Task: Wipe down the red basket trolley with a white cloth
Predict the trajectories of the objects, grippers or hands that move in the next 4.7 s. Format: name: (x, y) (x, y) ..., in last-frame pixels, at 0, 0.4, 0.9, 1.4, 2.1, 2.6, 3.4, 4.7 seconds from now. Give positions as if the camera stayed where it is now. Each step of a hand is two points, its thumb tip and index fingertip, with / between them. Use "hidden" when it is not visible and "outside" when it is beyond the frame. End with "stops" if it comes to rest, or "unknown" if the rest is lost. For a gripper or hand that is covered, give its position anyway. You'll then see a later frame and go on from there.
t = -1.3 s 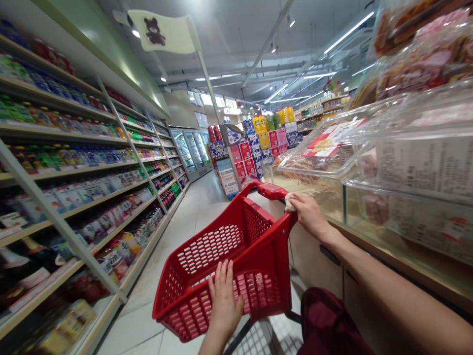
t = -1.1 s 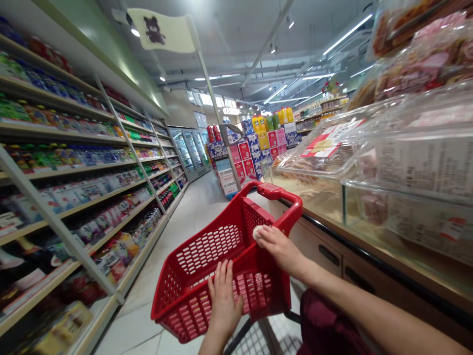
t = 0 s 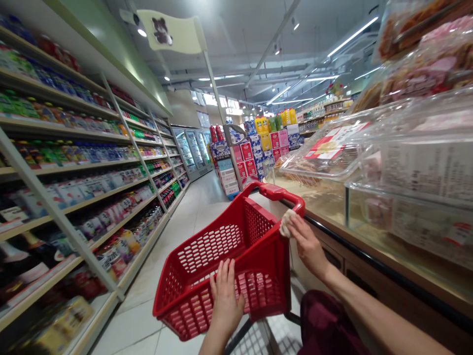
white cloth: (286, 224) (285, 226) (281, 245) (282, 260) (287, 200) (280, 208) (269, 218) (275, 230)
left hand: (232, 295)/(232, 262) (232, 291)/(232, 260) (231, 291)/(231, 261) (229, 292)/(231, 261) (229, 293)/(230, 261) (229, 294)/(232, 260) (238, 291)/(237, 257) (225, 302)/(224, 268)
right hand: (296, 240)/(284, 229) (296, 247)/(284, 235) (294, 257)/(281, 247) (294, 261)/(280, 251) (286, 209)/(278, 205) (280, 217)/(272, 212) (273, 225)/(263, 219) (287, 250)/(275, 238)

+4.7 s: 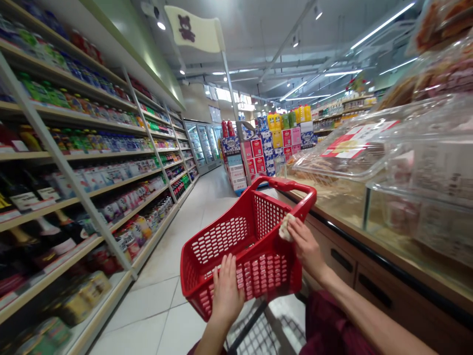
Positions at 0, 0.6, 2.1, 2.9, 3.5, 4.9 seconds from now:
white cloth: (286, 228) (275, 262) (194, 309) (226, 270) (253, 267) (283, 243)
left hand: (234, 292)/(234, 259) (234, 293)/(235, 260) (189, 322)/(195, 288) (204, 304)/(210, 272) (222, 291)/(226, 262) (244, 280)/(246, 250)
right hand: (298, 248)/(286, 236) (284, 264)/(271, 253) (202, 317)/(193, 310) (235, 283)/(225, 275) (259, 272)/(249, 264) (293, 246)/(281, 235)

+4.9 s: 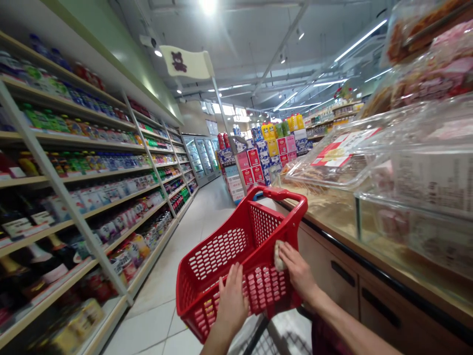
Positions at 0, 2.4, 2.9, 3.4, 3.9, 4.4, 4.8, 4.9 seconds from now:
white cloth: (279, 255) hidden (271, 226) (270, 227) (260, 236) (251, 247) (264, 231) (252, 243)

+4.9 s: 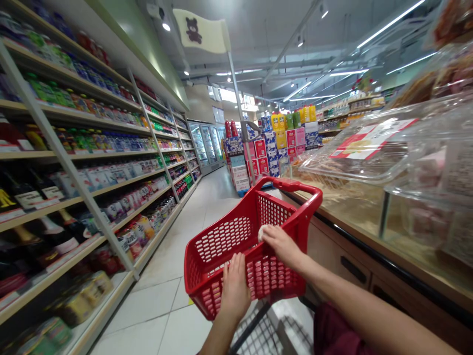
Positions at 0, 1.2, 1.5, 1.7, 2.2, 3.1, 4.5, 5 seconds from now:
white cloth: (262, 233) (280, 216) (281, 215) (268, 227) (262, 233) (268, 227) (278, 220) (259, 238)
right hand: (268, 238)/(262, 238) (281, 231)/(272, 223) (286, 228)/(276, 221) (277, 238)/(266, 229) (276, 243)/(263, 234) (279, 241)/(266, 233) (289, 235)/(276, 225) (277, 244)/(262, 238)

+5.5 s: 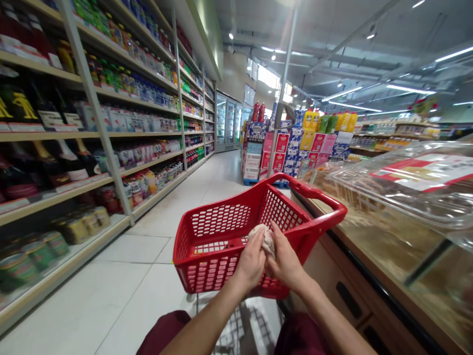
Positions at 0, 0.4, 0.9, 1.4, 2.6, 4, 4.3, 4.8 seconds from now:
white cloth: (264, 239) (262, 245) (247, 241) (227, 243) (205, 238) (200, 230) (218, 231) (219, 228)
red basket trolley: (248, 238) (249, 238) (250, 234) (254, 230) (250, 220) (249, 218) stops
left hand: (260, 250)/(266, 230) (256, 245)/(260, 240) (246, 242)/(249, 239) (224, 246)/(228, 237) (207, 242)/(214, 233) (203, 238)/(210, 229) (216, 236)/(222, 228) (214, 236)/(222, 229)
right hand: (272, 255)/(271, 225) (281, 239)/(276, 223) (267, 239)/(263, 228) (260, 241)/(258, 228) (257, 241)/(253, 226) (256, 237)/(252, 221) (258, 237)/(253, 222) (261, 233)/(255, 221)

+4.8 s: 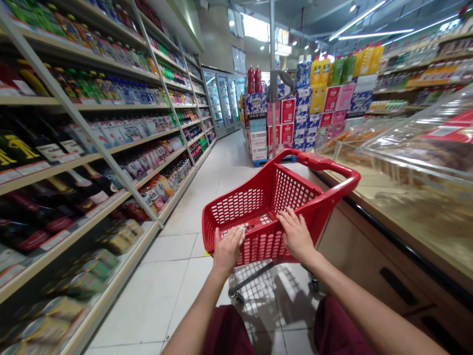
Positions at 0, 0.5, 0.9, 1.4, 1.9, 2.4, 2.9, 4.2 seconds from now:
white cloth: (241, 233) (222, 244) (243, 244) (272, 247) (276, 247) (284, 249) (274, 242) (282, 243)
red basket trolley: (270, 211) (268, 211) (263, 204) stops
left hand: (237, 242)/(244, 233) (222, 246)/(229, 238) (242, 250)/(247, 238) (268, 255)/(274, 247) (274, 254)/(281, 246) (281, 256)/(285, 248) (268, 251)/(275, 243) (280, 253)/(288, 243)
right hand: (286, 230)/(277, 216) (283, 224)/(276, 212) (271, 228)/(264, 217) (287, 228)/(282, 217) (287, 227)/(283, 216) (294, 237)/(294, 221) (295, 239)/(294, 223) (301, 242)/(295, 229)

